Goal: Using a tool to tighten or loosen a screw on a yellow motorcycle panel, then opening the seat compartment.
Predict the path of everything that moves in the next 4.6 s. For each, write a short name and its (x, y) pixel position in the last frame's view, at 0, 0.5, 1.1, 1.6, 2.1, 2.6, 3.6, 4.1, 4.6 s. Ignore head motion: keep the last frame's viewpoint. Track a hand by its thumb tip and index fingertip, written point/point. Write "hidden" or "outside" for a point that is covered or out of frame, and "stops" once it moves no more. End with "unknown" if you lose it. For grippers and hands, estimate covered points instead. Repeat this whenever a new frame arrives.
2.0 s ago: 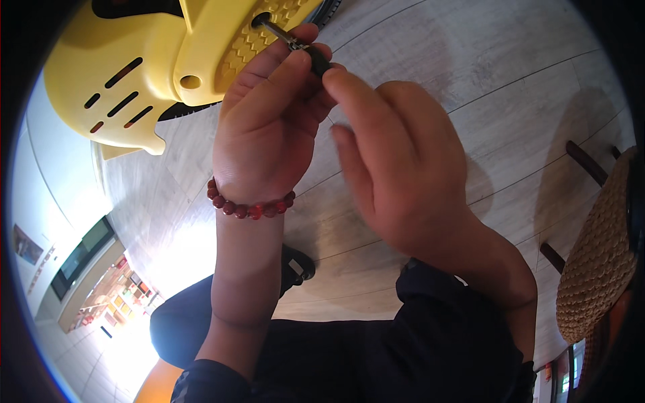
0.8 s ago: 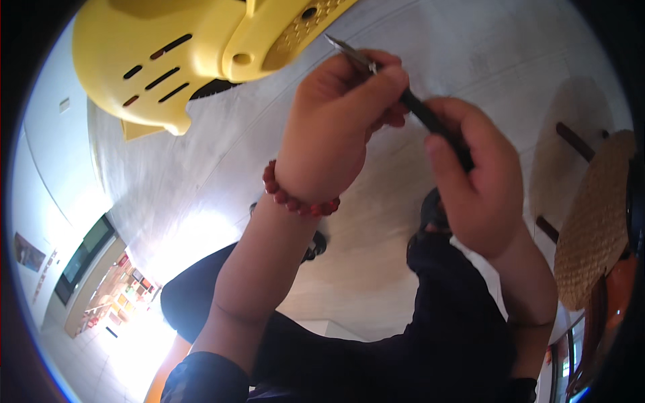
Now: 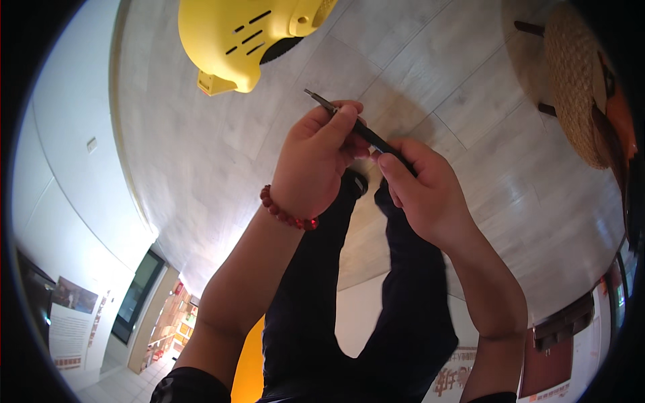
black-handled screwdriver: (366, 132) (383, 92) (315, 159) (307, 165) (366, 65) (361, 47) (345, 32) (344, 26) (342, 27)
left hand: (346, 106)/(361, 109) (377, 79)/(387, 84) (302, 154)/(315, 150) (294, 163)/(305, 160) (353, 60)/(368, 61) (343, 39)/(359, 35) (319, 22)/(335, 19) stops
right hand: (386, 156)/(382, 166) (405, 114)/(394, 120) (334, 179)/(329, 182) (323, 182)/(320, 186) (383, 91)/(376, 94) (375, 64)/(370, 67) (358, 42)/(349, 46) (352, 40)/(352, 43) (356, 38)/(362, 31)

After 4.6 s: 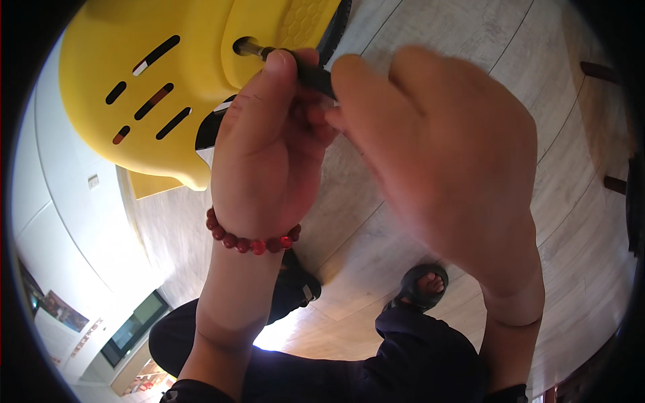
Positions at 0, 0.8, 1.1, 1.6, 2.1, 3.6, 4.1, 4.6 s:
black-handled screwdriver: (319, 79) (329, 74) (314, 67) (301, 59) (334, 79) (336, 82) (325, 96) (305, 64)
left hand: (261, 64)/(308, 53) (268, 62)/(306, 40) (274, 61)/(319, 30) (266, 63)/(300, 38) (273, 61)/(301, 34) (273, 75)/(302, 49) (263, 79)/(290, 44) (267, 80)/(300, 43)
right hand: (354, 108)/(368, 84) (363, 123)/(370, 75) (361, 90)/(356, 41) (353, 133)/(342, 66) (396, 83)/(367, 69) (374, 79)/(382, 56) (334, 149)/(326, 89) (356, 107)/(345, 88)

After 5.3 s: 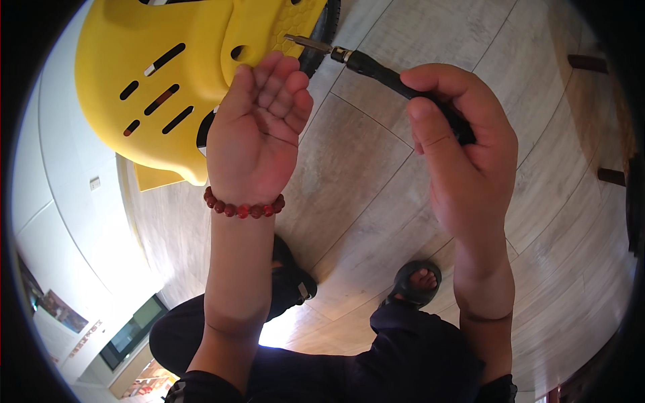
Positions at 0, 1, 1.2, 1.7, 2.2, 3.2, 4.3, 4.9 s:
black-handled screwdriver: (385, 76) (425, 280) (412, 333) (418, 385) outside (181, 357) (62, 150) (85, 72)
left hand: (238, 74)/(273, 60) (369, 304)/(362, 289) (290, 353)/(287, 336) (231, 393)/(234, 374) (212, 397)/(220, 385) (143, 342)/(153, 340) (65, 141)/(66, 146) unknown
right hand: (421, 105)/(411, 78) (435, 297)/(429, 279) (422, 353)/(418, 336) (423, 398)/(424, 388) outside (192, 391)/(200, 368) (53, 192)/(65, 187) (71, 98)/(77, 107)

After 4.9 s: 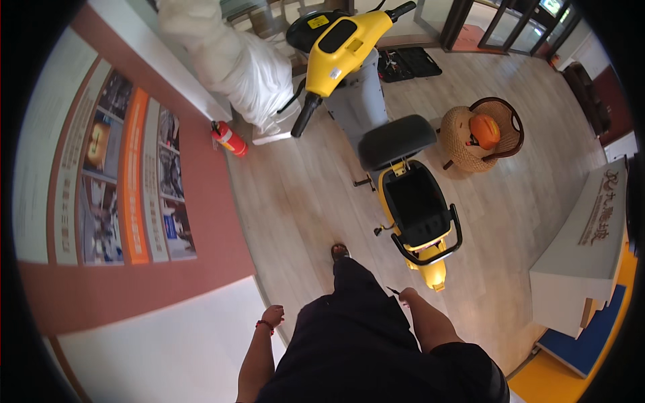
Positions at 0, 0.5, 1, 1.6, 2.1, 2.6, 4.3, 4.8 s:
black-handled screwdriver: (395, 292) (378, 281) (339, 296) (363, 273) (411, 273) (442, 263) hidden hidden
yellow electric scooter: (391, 156) (391, 156) (391, 156) (391, 156) (391, 156) (380, 142) stops
left hand: (281, 312)/(281, 311) (256, 212)/(259, 211) (287, 121)/(290, 116) (308, 125)/(305, 118) (304, 117)/(302, 113) (303, 115)/(301, 111) (310, 64)/(310, 61) (311, 60)/(312, 51)
right hand: (399, 301)/(400, 304) (379, 291)/(375, 294) (333, 306)/(336, 307) (360, 281)/(357, 286) (407, 263)/(396, 273) (442, 261)/(447, 267) unknown

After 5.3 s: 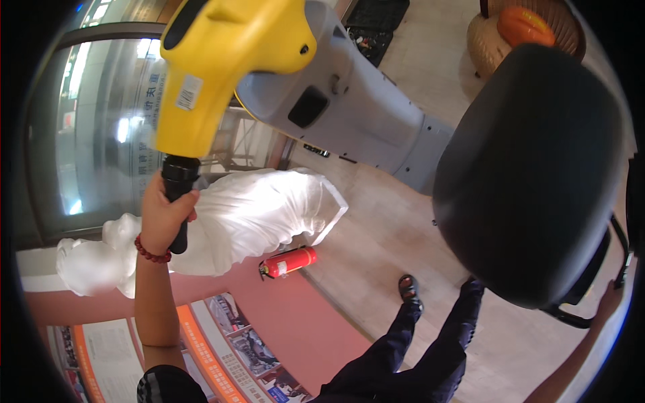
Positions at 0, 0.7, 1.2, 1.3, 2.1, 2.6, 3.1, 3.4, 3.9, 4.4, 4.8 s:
black-handled screwdriver: hidden hidden hidden hidden (548, 346) (491, 340) (463, 322) (446, 309) (407, 260) (410, 273) (399, 235)
yellow electric scooter: (428, 151) (440, 144) (440, 147) (438, 152) (422, 205) (443, 184) (439, 168) (433, 166) (424, 167) (421, 167) (412, 176)
left hand: (192, 191)/(185, 178) (223, 225)/(220, 214) (226, 227)/(223, 217) (224, 222)/(223, 211) (223, 200)/(219, 209) (212, 199)/(219, 188) (209, 194)/(217, 175) (203, 200)/(214, 175) (189, 204)/(204, 173) (176, 197)/(191, 173) (170, 209)/(202, 187)
right hand: (610, 280)/(615, 277) (606, 284)/(613, 278) (605, 285)/(613, 279) (607, 283)/(616, 276) (541, 341)/(536, 340) (485, 338)/(479, 342) (459, 322)/(458, 327) (441, 310)/(442, 315) (402, 263)/(407, 267) (401, 275)/(409, 278) (395, 241)/(401, 241)

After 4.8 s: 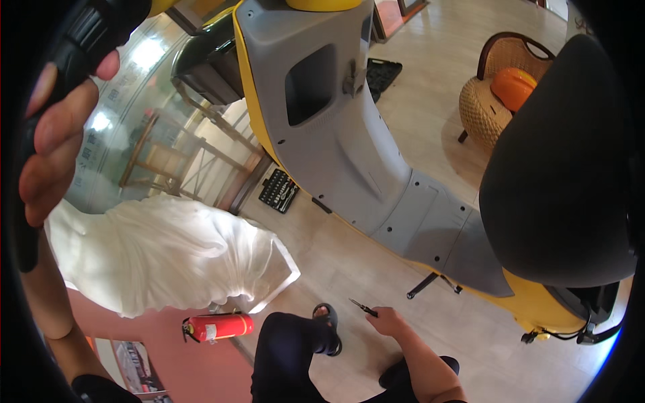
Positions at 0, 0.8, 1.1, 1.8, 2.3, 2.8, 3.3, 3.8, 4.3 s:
black-handled screwdriver: (369, 310) (371, 297) (375, 308) (376, 312) (379, 297) (375, 293) (373, 284) (360, 310) hidden
yellow electric scooter: (428, 222) (438, 213) (441, 189) (407, 220) (426, 237) (422, 224) (437, 229) (467, 125) (462, 81)
right hand: (365, 317)/(370, 317) (371, 304)/(376, 305) (373, 311)/(377, 313) (372, 316)/(376, 320) (378, 304)/(384, 306) (375, 301)/(380, 303) (375, 292)/(374, 291) (363, 315)/(360, 315) unknown

